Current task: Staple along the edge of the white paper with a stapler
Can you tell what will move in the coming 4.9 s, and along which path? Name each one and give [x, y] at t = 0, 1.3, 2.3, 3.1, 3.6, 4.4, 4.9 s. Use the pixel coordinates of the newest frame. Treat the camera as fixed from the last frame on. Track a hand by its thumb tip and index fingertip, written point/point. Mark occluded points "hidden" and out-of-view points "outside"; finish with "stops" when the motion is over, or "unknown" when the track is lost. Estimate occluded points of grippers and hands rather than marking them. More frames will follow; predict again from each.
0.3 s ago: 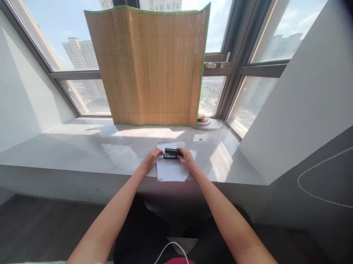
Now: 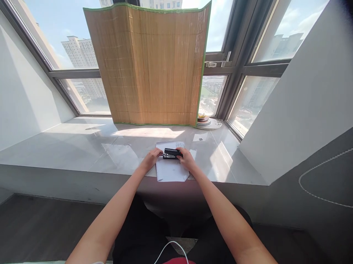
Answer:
black stapler with orange button: [172, 153] [175, 153] [174, 156] [197, 157] [193, 157] stops
left hand: [160, 154]/[163, 155] [160, 155]/[164, 156] [165, 160]/[166, 153] [167, 160]/[167, 158] [184, 175]/[190, 165] stops
right hand: [178, 156]/[175, 151] [181, 155]/[177, 149] [180, 154]/[176, 150] [202, 158]/[199, 153] [199, 160]/[191, 152] [198, 161]/[189, 153] [198, 161]/[188, 153]

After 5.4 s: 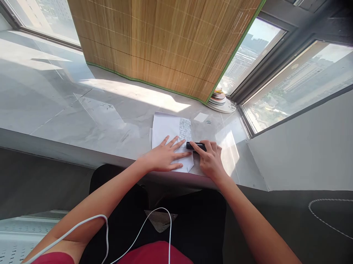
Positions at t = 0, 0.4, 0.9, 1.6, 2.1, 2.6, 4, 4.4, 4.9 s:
black stapler with orange button: [196, 147] [214, 153] [225, 163] [228, 157] [232, 152] [234, 148] [239, 145] [237, 143] [235, 147]
left hand: [182, 167]/[192, 154] [182, 166]/[191, 154] [181, 166]/[186, 148] [182, 166]/[187, 149] [182, 165]/[188, 147] [182, 165]/[189, 147] [178, 157]/[187, 147] stops
right hand: [201, 153]/[189, 142] [208, 149]/[203, 136] [209, 148]/[211, 141] stops

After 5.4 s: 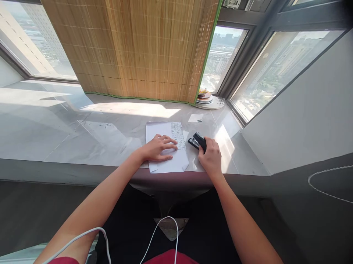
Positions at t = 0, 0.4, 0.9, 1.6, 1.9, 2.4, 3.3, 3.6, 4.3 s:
black stapler with orange button: [198, 142] [194, 143] [164, 136] [207, 134] [202, 136] [202, 136] [202, 136] [202, 136] [184, 140]
white paper sheets with handwriting: [166, 147] [166, 147] [163, 150] [199, 150] [198, 149] [198, 149] [154, 149] [177, 148] [178, 151]
left hand: [172, 157]/[178, 150] [172, 157]/[176, 151] [156, 131]/[157, 134] [145, 125]/[146, 131] [145, 125]/[145, 131] [141, 133]/[140, 139] [114, 138]/[115, 144] [124, 136]/[125, 142] [167, 144]/[167, 137]
right hand: [202, 147]/[202, 139] [201, 147]/[202, 139] [180, 138]/[183, 134] [198, 133]/[203, 132] [207, 123]/[205, 120] [189, 124]/[191, 118] [159, 123]/[164, 116] [179, 124]/[182, 119] [175, 141]/[178, 134]

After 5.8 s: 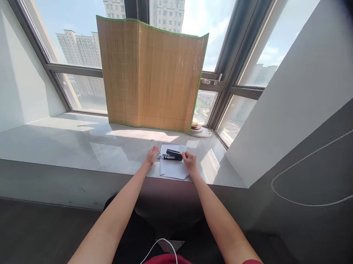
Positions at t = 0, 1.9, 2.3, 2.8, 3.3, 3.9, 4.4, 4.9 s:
small strip of staples: [153, 139] [153, 139] [153, 139] [153, 139] hidden hidden hidden [161, 152]
left hand: [154, 146]/[158, 147] [147, 148]/[156, 147] [155, 149]/[153, 154] [155, 151]/[154, 154] [155, 146]/[154, 141] [155, 146]/[157, 141] [155, 154]/[156, 155] [161, 154]/[161, 154]
right hand: [183, 153]/[186, 160] [150, 157]/[146, 155] [175, 146]/[176, 140] [193, 149]/[195, 149] [191, 153]/[190, 155] [191, 154]/[189, 155] [188, 150]/[186, 154] [175, 158]/[175, 154]

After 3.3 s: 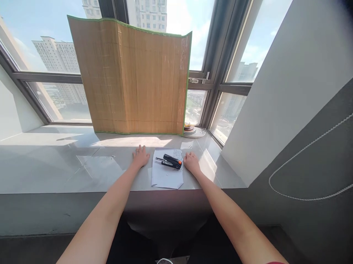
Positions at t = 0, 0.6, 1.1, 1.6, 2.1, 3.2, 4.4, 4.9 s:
left hand: [148, 153]/[146, 147] [148, 152]/[150, 147] [148, 162]/[150, 163] [154, 161]/[155, 162] [158, 164]/[159, 165] [160, 165]/[160, 165] [157, 165]/[160, 164] [158, 163]/[157, 160]
right hand: [186, 156]/[186, 158] [186, 157]/[185, 158] [183, 154]/[182, 157] [171, 164]/[169, 160] [169, 167]/[168, 163] [169, 168]/[168, 163] [172, 165]/[172, 160] [173, 165]/[173, 159]

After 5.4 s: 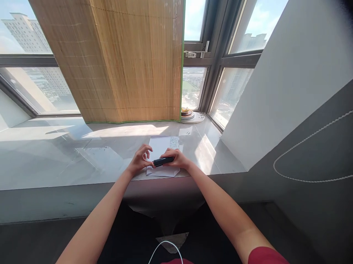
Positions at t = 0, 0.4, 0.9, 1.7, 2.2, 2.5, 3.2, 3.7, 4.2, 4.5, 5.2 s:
black stapler with orange button: [163, 161] [169, 151] [191, 154] [185, 150] [184, 151] [184, 151] [187, 146] stops
left hand: [157, 163]/[152, 153] [154, 155]/[151, 153] [158, 162]/[159, 157] [174, 168]/[183, 160] [175, 167]/[183, 160] [175, 168]/[183, 159] [174, 168]/[182, 158] [174, 165]/[179, 157] stops
right hand: [162, 166]/[160, 161] [168, 154]/[168, 147] [189, 158]/[188, 152] [186, 152]/[181, 147] [186, 152]/[179, 148] [186, 153]/[179, 149] [190, 146]/[185, 142] stops

